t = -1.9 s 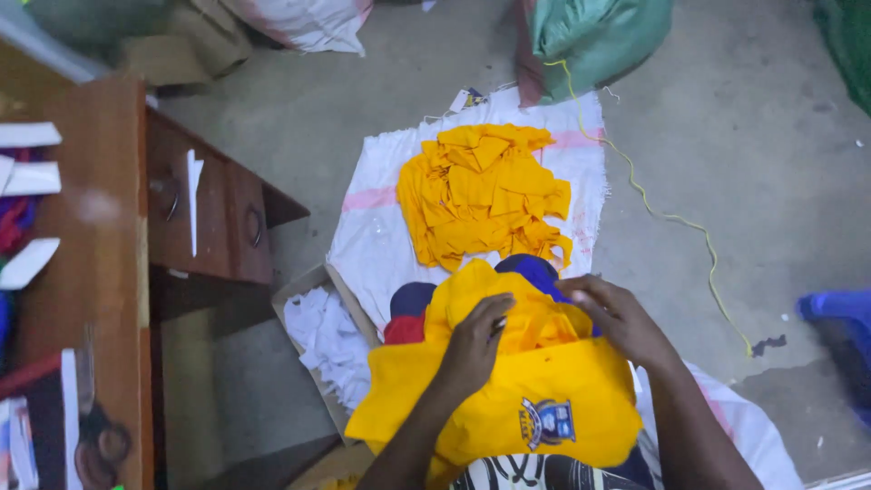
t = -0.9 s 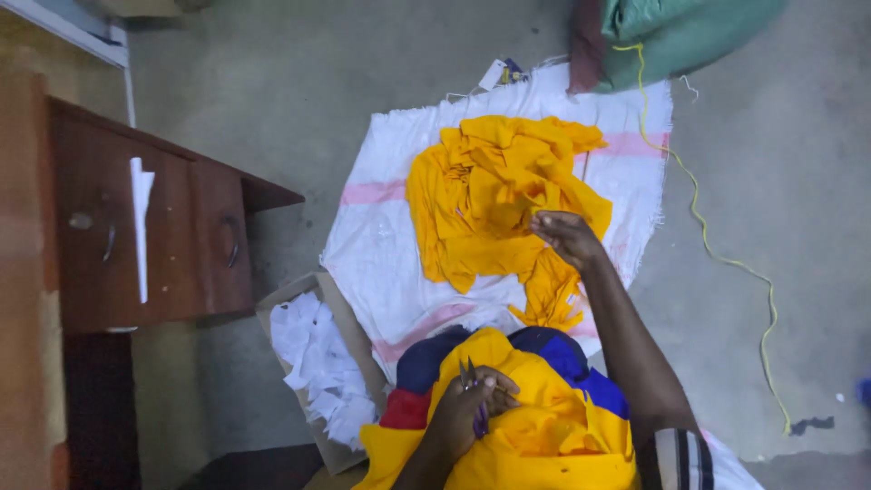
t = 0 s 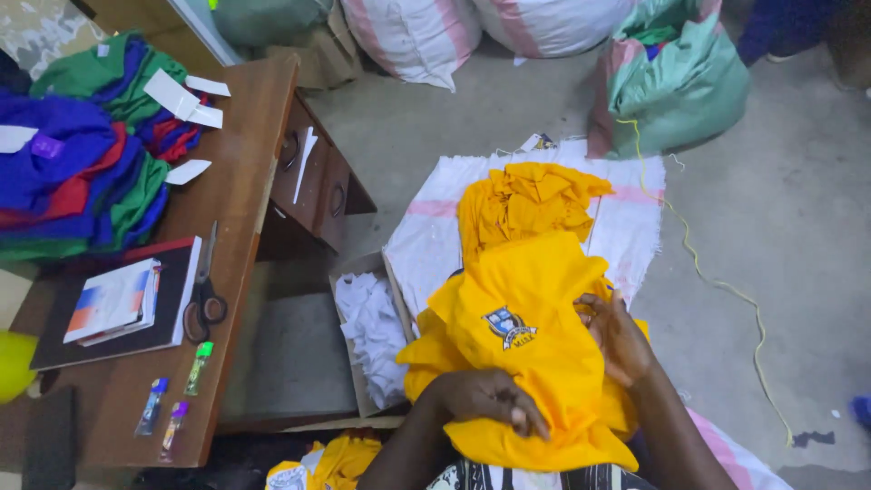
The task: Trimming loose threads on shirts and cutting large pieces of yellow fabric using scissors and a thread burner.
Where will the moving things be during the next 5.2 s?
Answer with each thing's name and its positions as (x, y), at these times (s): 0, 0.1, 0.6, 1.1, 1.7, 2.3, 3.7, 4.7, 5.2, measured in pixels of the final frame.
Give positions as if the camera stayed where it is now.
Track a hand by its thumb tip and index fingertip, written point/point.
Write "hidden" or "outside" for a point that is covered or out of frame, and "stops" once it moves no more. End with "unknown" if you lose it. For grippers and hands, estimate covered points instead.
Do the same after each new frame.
yellow shirt with embroidered crest: (524, 347) (531, 349) (532, 320) (527, 398) (532, 358) (536, 366) (537, 356) stops
small purple thread snips: (472, 315) (471, 316) (470, 325) (522, 400) hidden hidden (550, 373) stops
left hand: (519, 419)/(537, 429) (513, 382)/(522, 375) (498, 330)/(493, 317) (543, 386)/(545, 384) (554, 367)/(550, 343) (528, 371)/(525, 368) (548, 390)/(548, 361) (547, 392)/(554, 365) (549, 390)/(555, 367)
right hand: (620, 290)/(579, 301) (580, 318)/(562, 312) (569, 348)/(555, 346) (585, 390)/(554, 340) (578, 383)/(560, 357) (588, 431)/(577, 349) (591, 347)/(586, 333) (595, 346)/(591, 343) (593, 344)/(585, 336)

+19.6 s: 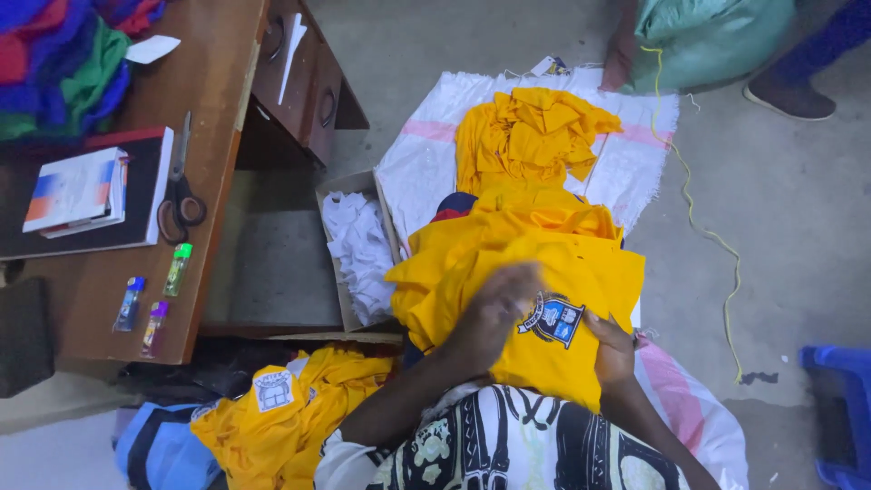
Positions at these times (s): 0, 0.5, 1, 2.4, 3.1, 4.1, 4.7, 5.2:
left hand: (524, 299)/(533, 267) (528, 321)/(528, 281) (528, 321)/(525, 292) (523, 314)/(523, 292) (519, 315)/(518, 288) (518, 317)/(519, 298) (515, 315)/(514, 291) (516, 319)/(527, 298)
right hand: (584, 315)/(563, 289) (596, 313)/(574, 289) (600, 320)/(576, 295) (601, 327)/(576, 299) (592, 327)/(569, 295) (602, 321)/(575, 301) (589, 323)/(569, 299) (603, 314)/(583, 289)

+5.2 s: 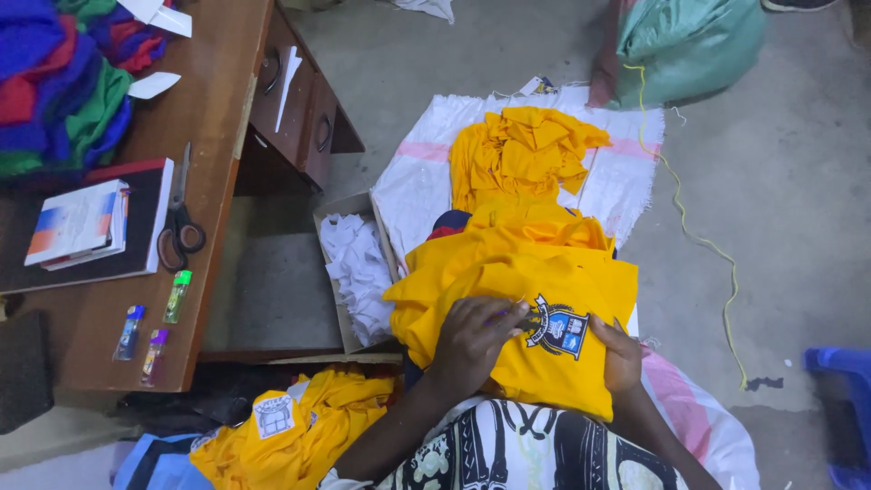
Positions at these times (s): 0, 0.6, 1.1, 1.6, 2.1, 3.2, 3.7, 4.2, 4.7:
right hand: (604, 322)/(584, 297) (598, 322)/(582, 298) (607, 317)/(588, 300) (608, 306)/(581, 296) (606, 305)/(579, 294) (604, 311)/(583, 292) (607, 307)/(588, 295) stops

